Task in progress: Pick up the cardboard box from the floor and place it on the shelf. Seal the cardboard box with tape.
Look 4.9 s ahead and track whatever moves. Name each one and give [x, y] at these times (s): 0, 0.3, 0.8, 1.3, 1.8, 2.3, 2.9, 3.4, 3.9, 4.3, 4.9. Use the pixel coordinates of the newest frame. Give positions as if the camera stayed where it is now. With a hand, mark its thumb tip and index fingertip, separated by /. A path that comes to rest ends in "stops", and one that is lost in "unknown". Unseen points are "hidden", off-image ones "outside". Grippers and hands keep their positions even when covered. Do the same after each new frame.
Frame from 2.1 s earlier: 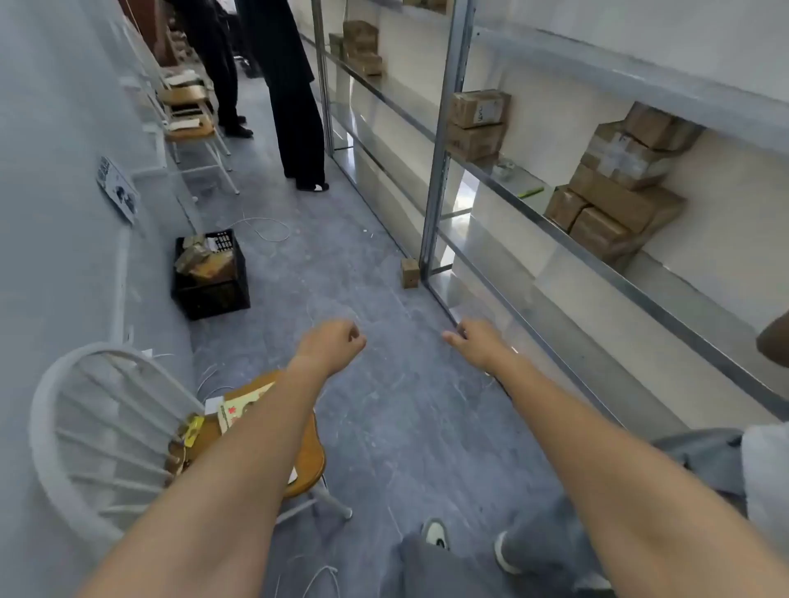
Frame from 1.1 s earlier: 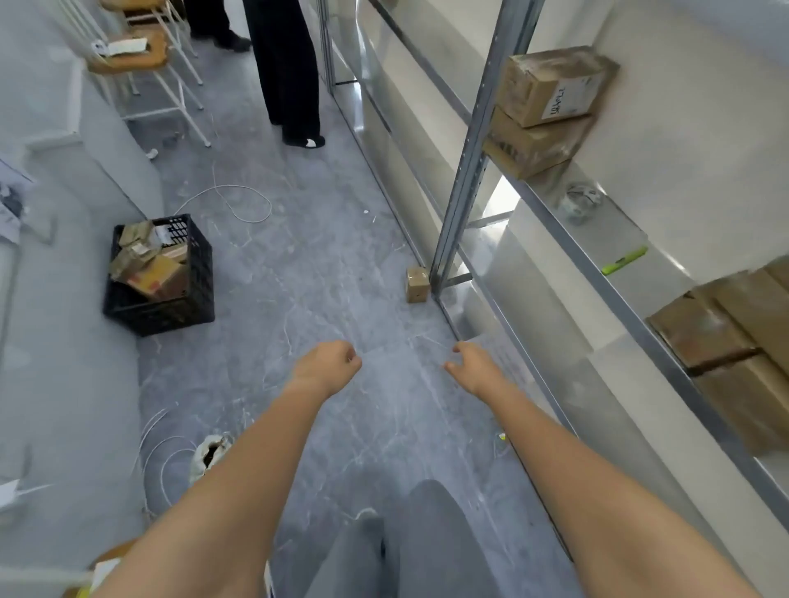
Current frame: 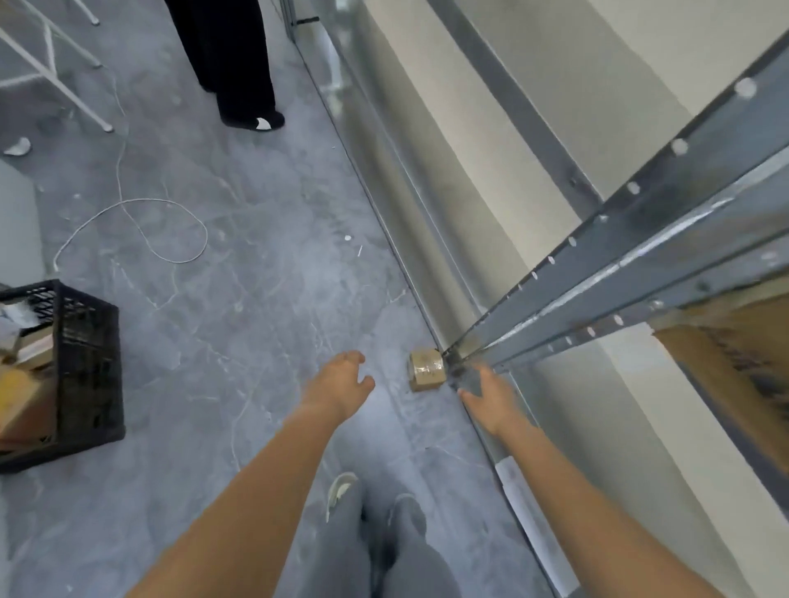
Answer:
small cardboard box with red print: [427, 370] [427, 370] [428, 360] [406, 364] [433, 395] outside outside outside outside outside outside
left hand: [369, 373]/[360, 356] [398, 361]/[394, 338] [421, 377]/[432, 354] [400, 362]/[391, 339] [397, 383]/[398, 353] outside outside outside outside outside unknown
right hand: [460, 391]/[473, 367] [450, 378]/[446, 384] [437, 363]/[425, 359] [433, 361]/[429, 359] [472, 389]/[483, 374] outside outside outside outside outside outside

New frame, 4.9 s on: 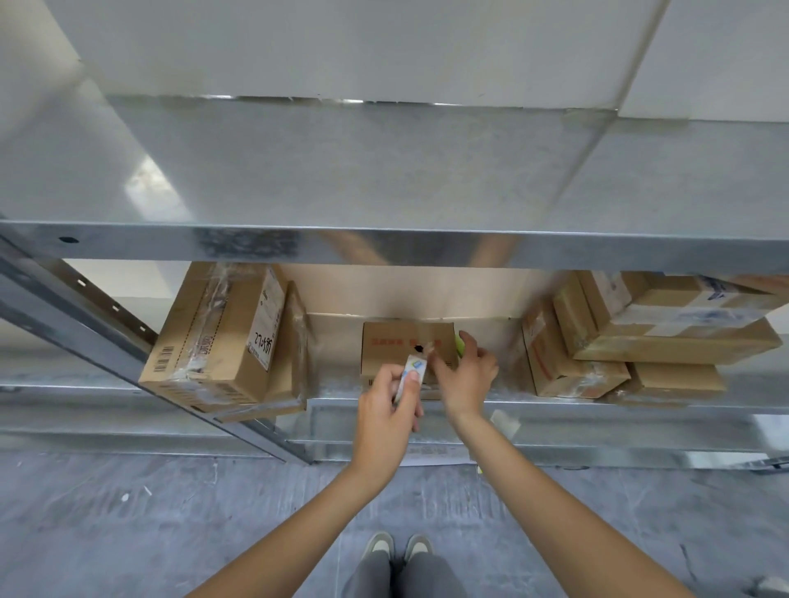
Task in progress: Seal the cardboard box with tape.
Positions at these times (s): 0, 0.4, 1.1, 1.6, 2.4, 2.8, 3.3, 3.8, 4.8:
roll of clear tape: [412, 379] [412, 389] [417, 371] [416, 367] [419, 387] [410, 421] stops
green utility knife: [462, 348] hidden hidden [469, 366] stops
left hand: [415, 371]/[418, 387] [414, 380]/[419, 396] [419, 360]/[423, 372] [423, 370]/[420, 369] [427, 376]/[432, 404] [419, 387]/[419, 427] [415, 388]/[423, 408] [416, 384]/[424, 404] [418, 388]/[406, 352]
right hand: [429, 349]/[459, 337] [434, 336]/[435, 359] [419, 342]/[423, 336] [412, 337]/[426, 348] [427, 334]/[434, 327] [424, 323]/[431, 318] [417, 314]/[421, 313] [416, 316]/[421, 313] [424, 329]/[419, 334]

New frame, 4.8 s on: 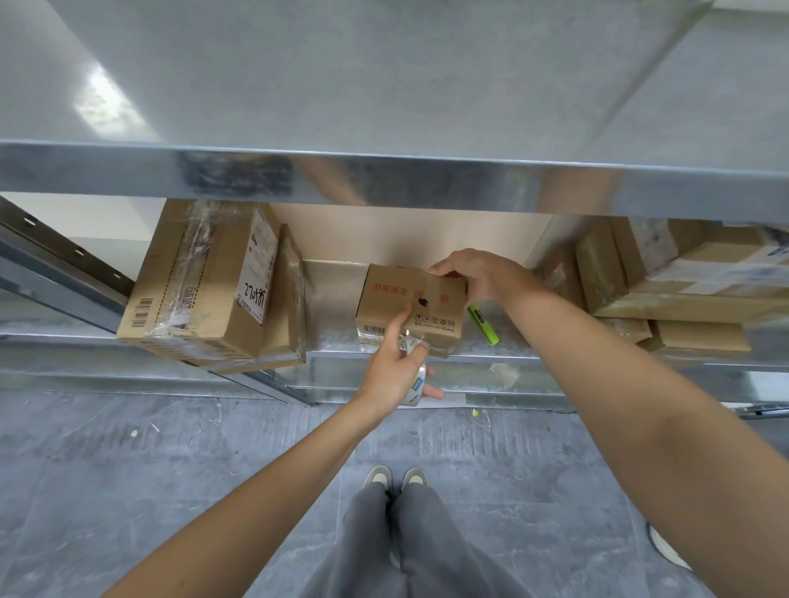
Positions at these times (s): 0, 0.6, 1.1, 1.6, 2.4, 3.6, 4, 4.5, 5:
roll of clear tape: [413, 371] [408, 377] [404, 377] [401, 379] [392, 335] [391, 315] [366, 323] [357, 331] [353, 333]
left hand: [426, 345]/[412, 305] [423, 347]/[414, 308] [426, 349]/[410, 299] [423, 346]/[395, 293] [400, 370]/[373, 327] [362, 329]/[379, 305] [340, 331]/[352, 315] [328, 337]/[339, 314] [353, 344]/[328, 329]
right hand: [432, 280]/[426, 286] [418, 289]/[418, 261] [426, 340]/[423, 285] [443, 342]/[415, 311] [419, 337]/[445, 275] [426, 333]/[425, 297] [412, 336]/[425, 293] [385, 363]/[422, 295] [390, 361]/[389, 322]

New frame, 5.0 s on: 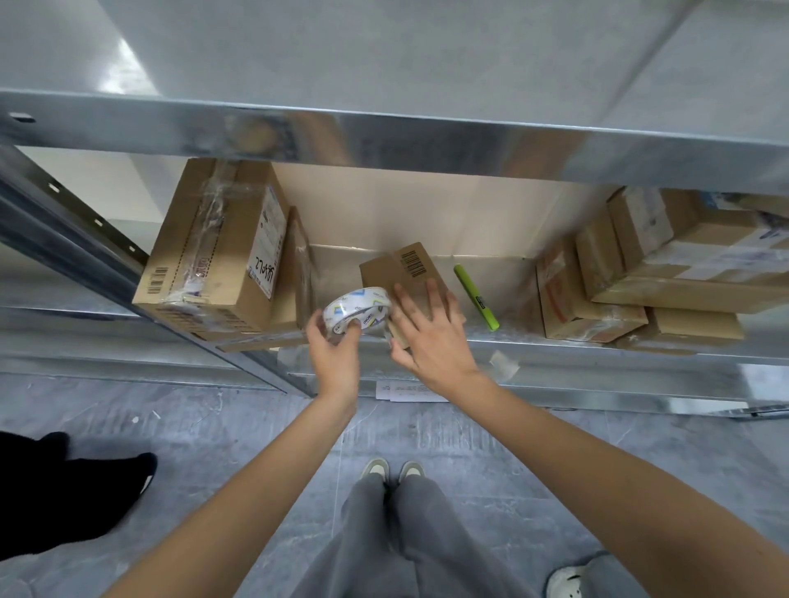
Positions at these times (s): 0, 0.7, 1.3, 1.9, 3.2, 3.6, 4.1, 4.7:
small cardboard box with red print: [406, 292] [413, 295] [418, 305] [418, 302] [416, 302] [432, 304] [426, 301] [422, 299]
roll of clear tape: [357, 312] [363, 305] [419, 290] [366, 298] [408, 290] [437, 294] [411, 294] [360, 307]
left hand: [358, 322]/[334, 308] [372, 308]/[389, 316] [392, 298]/[392, 282] [340, 307]/[349, 290] [385, 291]/[380, 293] [412, 293]/[401, 282] [376, 298]/[378, 285] [346, 313]/[342, 307]
right hand: [392, 340]/[393, 304] [403, 323]/[410, 282] [445, 318]/[436, 295] [397, 330]/[436, 277] [442, 321]/[441, 283] [439, 326]/[450, 302] [392, 343]/[435, 295] [386, 343]/[426, 291]

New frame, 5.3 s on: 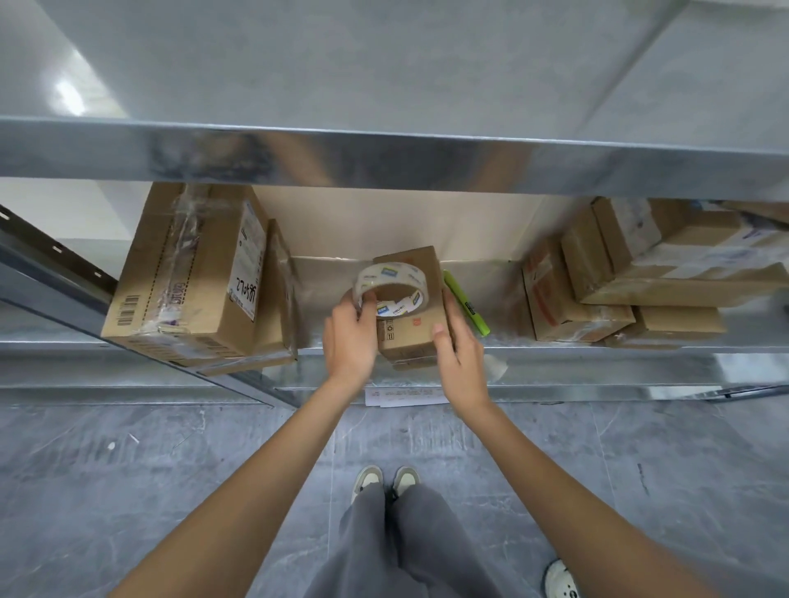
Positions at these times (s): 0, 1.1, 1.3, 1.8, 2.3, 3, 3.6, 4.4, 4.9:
small cardboard box with red print: [411, 308] [426, 310] stops
roll of clear tape: [391, 290] [384, 301] [381, 297] [379, 303] stops
green utility knife: [466, 303] [466, 303] [466, 303] [466, 303] [466, 303] [463, 296] [485, 345] [475, 323] [467, 324]
left hand: [365, 290]/[371, 306] [347, 303]/[352, 291] [352, 298]/[352, 292] [465, 288]/[439, 256] [430, 309]/[422, 303] [427, 308]/[417, 321] [428, 307]/[418, 315] stops
right hand: [436, 321]/[443, 288] [439, 332]/[449, 296] [435, 329]/[449, 291] [417, 333]/[439, 291] [419, 335]/[444, 294] [467, 302]/[468, 302] [481, 350]/[468, 355] [474, 324]/[459, 307] [470, 323]/[451, 311]

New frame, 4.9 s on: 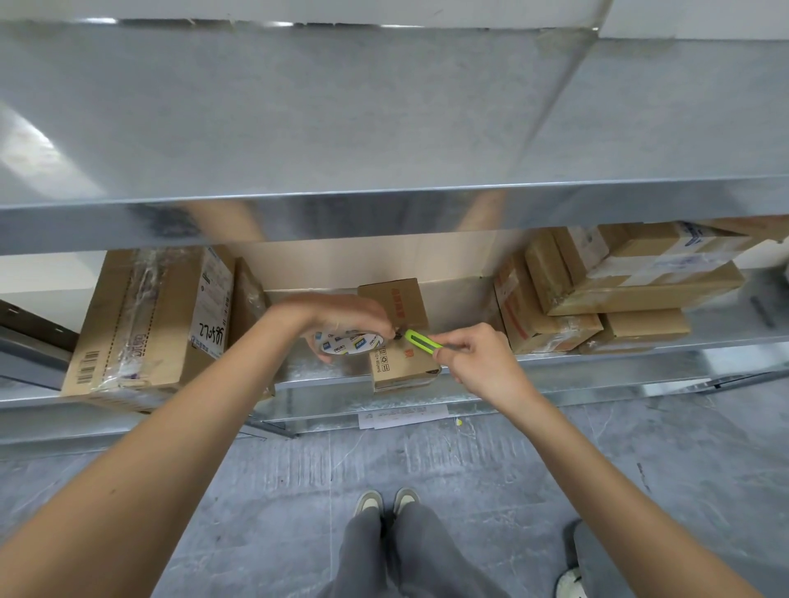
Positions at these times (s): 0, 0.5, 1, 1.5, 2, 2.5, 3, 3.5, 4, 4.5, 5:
small cardboard box with red print: [399, 333] [399, 333] [399, 333] [399, 333] [399, 333] [400, 326] [387, 332] [402, 338] [412, 337] stops
roll of clear tape: [349, 339] [347, 338] [344, 337] [348, 337] [348, 338] [330, 340] [303, 346] stops
green utility knife: [433, 348] [431, 351] [456, 332] [448, 319] [440, 316] stops
left hand: [394, 336]/[391, 342] [392, 336]/[390, 343] [392, 335]/[392, 341] [391, 335]/[391, 340] [393, 334]/[388, 340] [356, 323]/[356, 314] [338, 356]/[323, 338] [313, 334]/[302, 305] [388, 324]/[390, 292] stops
right hand: [438, 346]/[418, 335] [434, 353]/[411, 344] [463, 334]/[448, 327] [460, 329]/[464, 331] [413, 335]/[414, 307] [371, 377]/[413, 323] [392, 378]/[412, 329] [435, 370]/[420, 315] [416, 316]/[423, 282] [404, 374]/[410, 329] [416, 373]/[449, 297]

